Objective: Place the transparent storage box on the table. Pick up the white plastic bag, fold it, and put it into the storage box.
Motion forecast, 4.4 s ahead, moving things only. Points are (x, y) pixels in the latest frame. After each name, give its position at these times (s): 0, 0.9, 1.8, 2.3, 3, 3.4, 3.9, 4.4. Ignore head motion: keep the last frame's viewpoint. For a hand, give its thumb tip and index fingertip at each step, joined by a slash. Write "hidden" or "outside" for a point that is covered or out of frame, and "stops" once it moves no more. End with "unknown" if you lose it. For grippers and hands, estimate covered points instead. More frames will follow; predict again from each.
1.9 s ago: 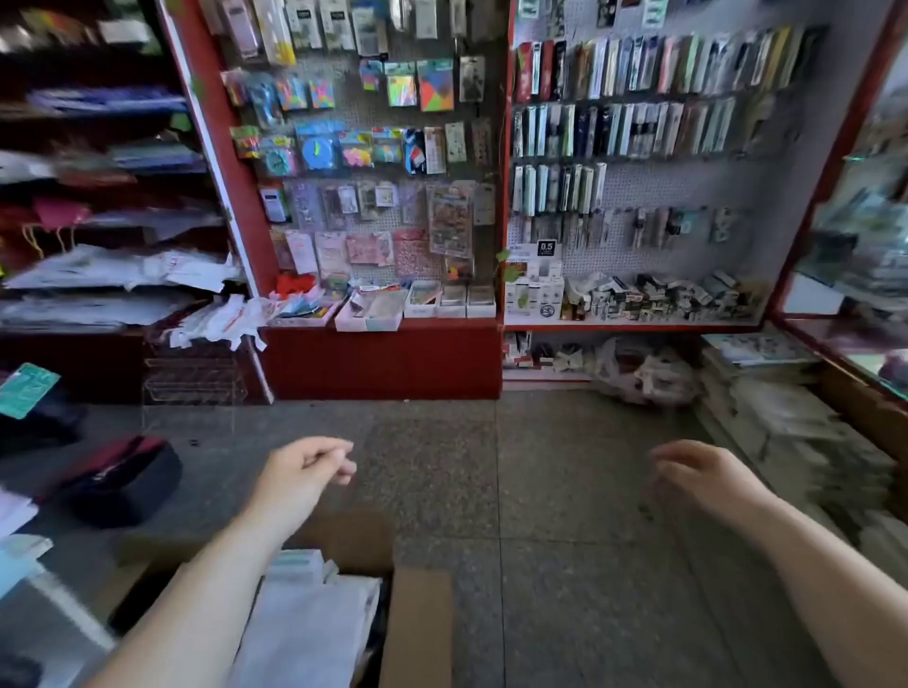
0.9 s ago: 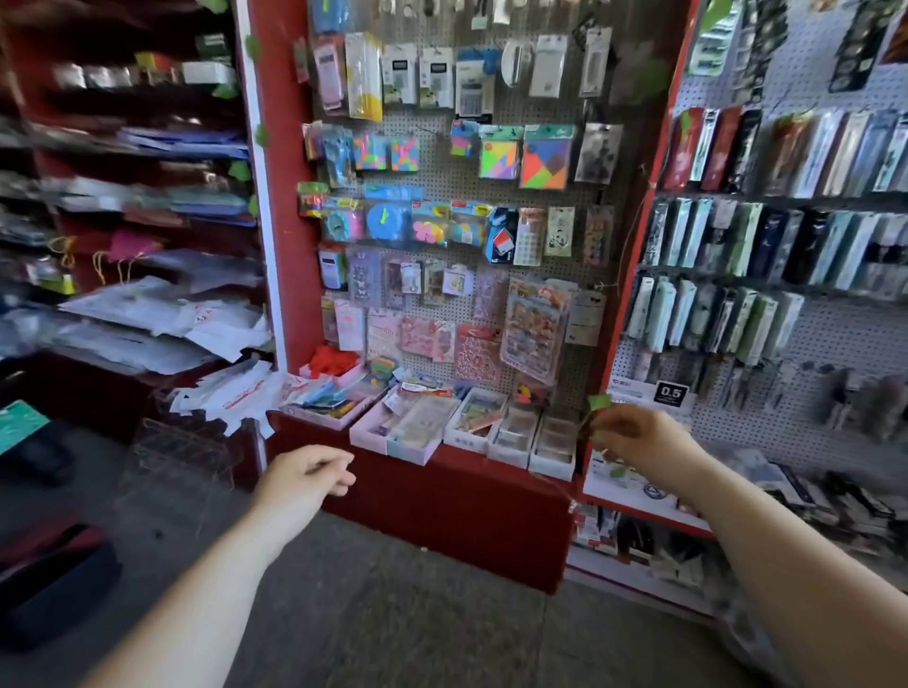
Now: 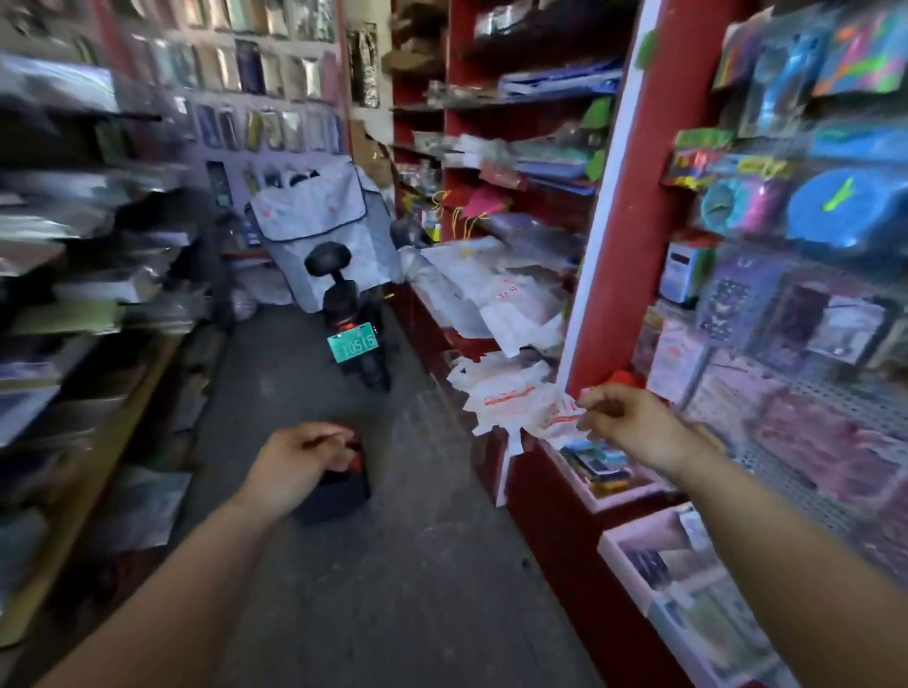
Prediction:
left hand: (342, 439)/(354, 435) (285, 267)/(292, 262) (350, 266)/(352, 266) (410, 287)/(411, 288) (452, 339)/(454, 344) (448, 353)/(451, 360) (445, 358)/(446, 364) (434, 353)/(444, 349)
right hand: (585, 419)/(576, 412) (364, 258)/(362, 256) (392, 279)/(387, 275) (449, 297)/(447, 297) (470, 356)/(468, 350) (470, 373)/(465, 364) (469, 377)/(469, 374) (449, 375)/(460, 375)

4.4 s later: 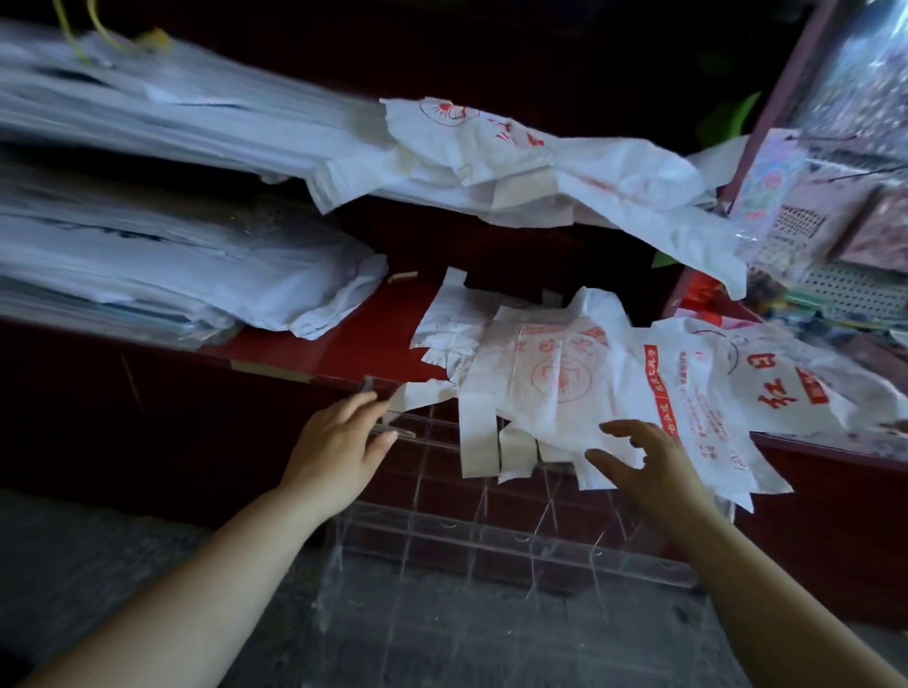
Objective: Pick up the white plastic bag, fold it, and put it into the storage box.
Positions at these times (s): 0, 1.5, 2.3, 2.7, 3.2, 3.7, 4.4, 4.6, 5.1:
white plastic bag with red print: (550, 376) (515, 473) (476, 460) (470, 459) (505, 489) (450, 475) (423, 475) (437, 498) (492, 488)
left hand: (399, 420)/(389, 387) (456, 457)/(452, 469) (420, 452)/(430, 440) (414, 480)/(426, 468) (420, 452)/(380, 385) (391, 384)/(395, 396) (368, 383)/(375, 392) (354, 378)/(366, 397) (434, 481)/(419, 472)
right hand: (583, 449)/(592, 422) (533, 593)/(522, 593) (499, 574)/(502, 558) (570, 505)/(572, 523) (551, 416)/(540, 414) (596, 406)/(598, 390) (516, 503)/(530, 526) (559, 490)/(578, 515) (600, 487)/(586, 494)

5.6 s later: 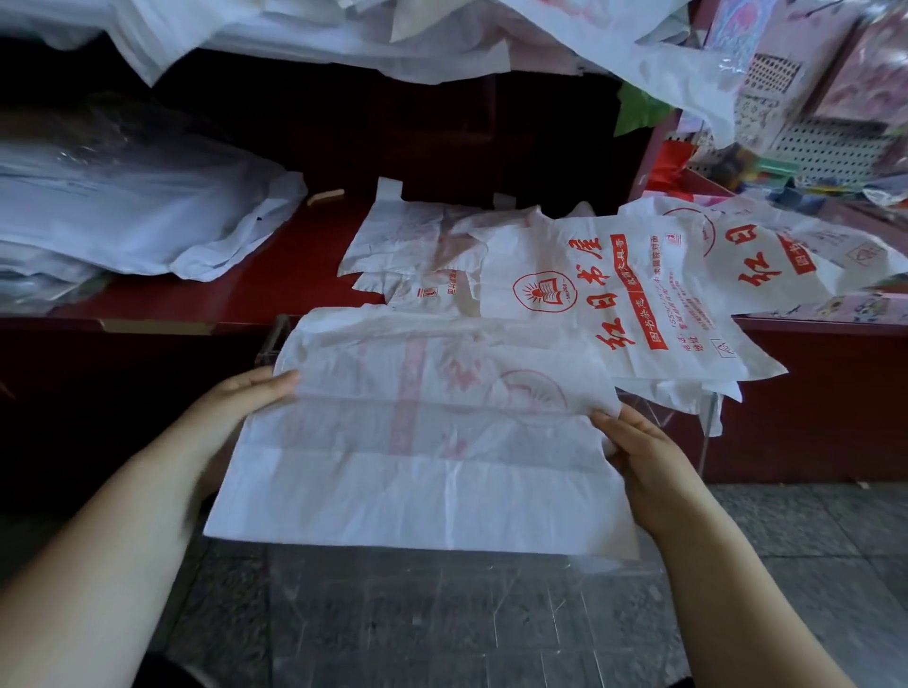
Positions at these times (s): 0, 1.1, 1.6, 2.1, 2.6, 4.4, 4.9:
white plastic bag with red print: (428, 433) (414, 421) (400, 537) (417, 519) (380, 473) (427, 393) (454, 402)
right hand: (582, 412)/(574, 415) (615, 423)/(609, 399) (372, 423)/(383, 398) (467, 472)/(461, 480) (480, 510)/(476, 518) unknown

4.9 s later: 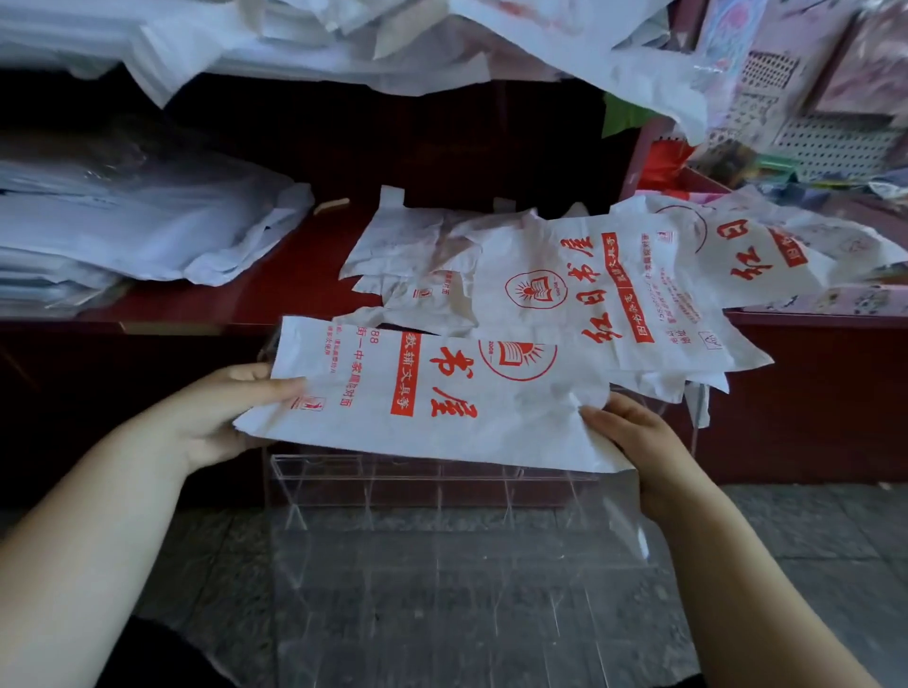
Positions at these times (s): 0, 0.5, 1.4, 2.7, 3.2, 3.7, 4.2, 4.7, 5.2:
white plastic bag with red print: (443, 394) (422, 421) (430, 466) (405, 402) (388, 415) (390, 398) (384, 385) (384, 402) (387, 405)
right hand: (574, 408)/(565, 406) (589, 417)/(570, 433) (397, 485)/(406, 471) (432, 454)/(425, 465) (419, 540)/(422, 544) (426, 454)/(421, 476) (477, 411)/(413, 451) (423, 466)/(413, 452) (404, 473)/(403, 439)

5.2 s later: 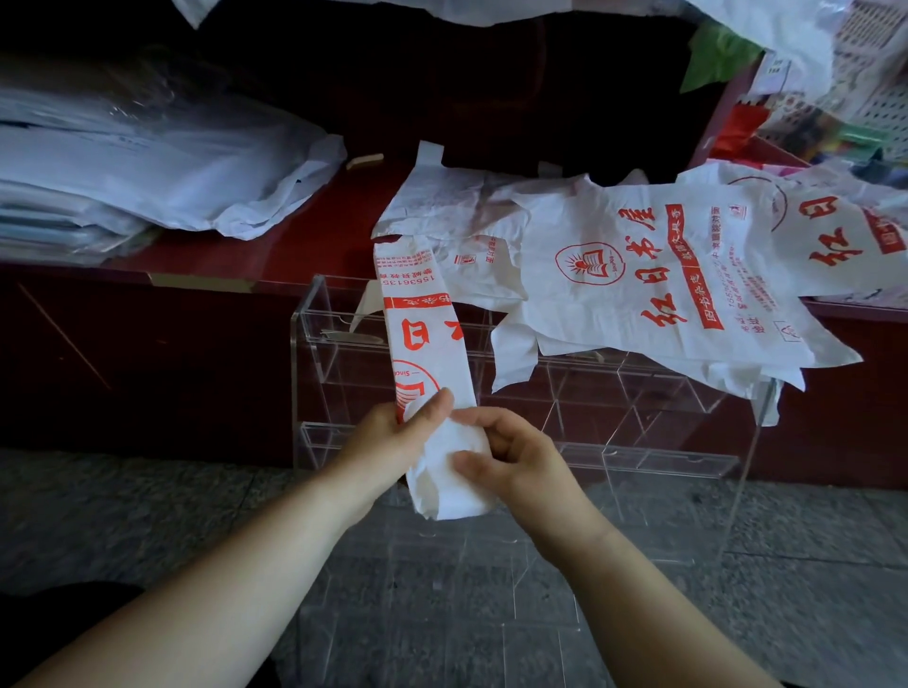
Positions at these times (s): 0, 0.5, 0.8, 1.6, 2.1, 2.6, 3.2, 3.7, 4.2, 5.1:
white plastic bag with red print: (431, 380) (418, 374) (426, 375) (436, 377) (442, 372) (439, 374) (456, 380) (464, 387) (463, 387) (451, 403)
left hand: (447, 386)/(454, 402) (441, 378)/(453, 388) (446, 380)/(464, 391) (436, 417)/(436, 421) (449, 410)/(463, 434) (438, 421)/(450, 417) (427, 414)/(440, 428) (442, 445)/(456, 454) (457, 442)/(462, 442) (445, 426)/(462, 426)
right hand: (445, 455)/(448, 419) (449, 473)/(458, 435) (455, 451)/(462, 455) (456, 445)/(454, 436) (448, 417)/(462, 444) (454, 428)/(447, 427) (464, 423)/(469, 417) (449, 432)/(449, 429) (466, 413)/(476, 378) (454, 463)/(447, 434)

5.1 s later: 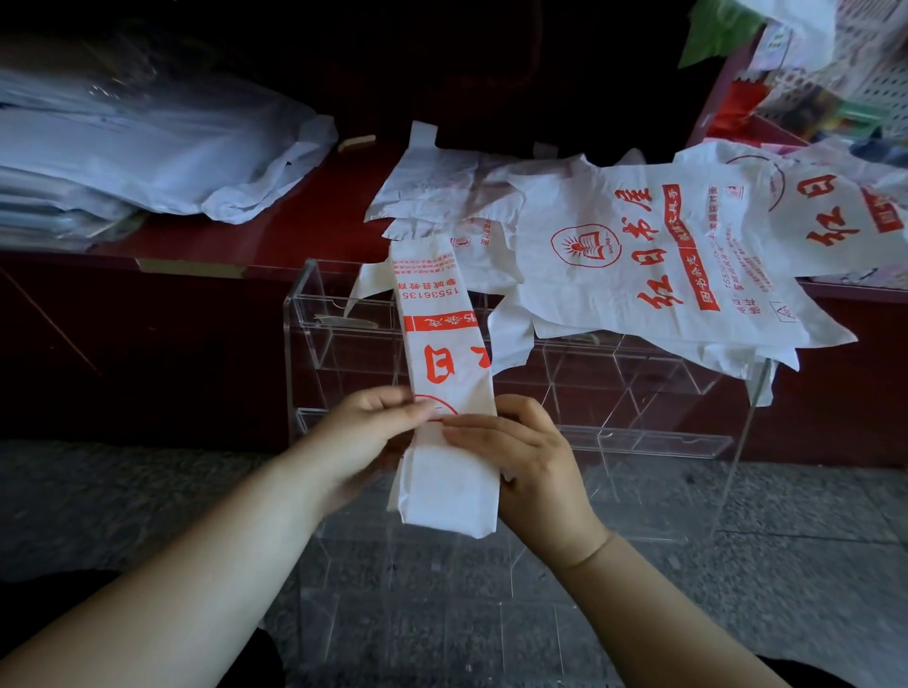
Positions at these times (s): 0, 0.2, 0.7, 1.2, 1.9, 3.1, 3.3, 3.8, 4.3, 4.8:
white plastic bag with red print: (447, 386) (453, 352) (423, 363) (418, 363) (423, 406) (468, 463) (478, 447) (467, 419) (450, 407) (412, 382)
left hand: (441, 409)/(458, 408) (438, 409)/(463, 410) (454, 389)/(463, 384) (433, 389)/(446, 381) (443, 393)/(461, 386) (508, 475)/(511, 440) (493, 477)/(504, 459) (447, 393)/(456, 392) (398, 338)/(395, 396) (343, 314)/(361, 359)
right hand: (450, 445)/(443, 417) (472, 424)/(459, 411) (446, 406)/(458, 434) (499, 425)/(466, 358) (430, 455)/(417, 430) (469, 385)/(457, 383) (488, 386)/(485, 384) (498, 375)/(497, 411) (493, 378)/(475, 405) (420, 396)/(418, 375)

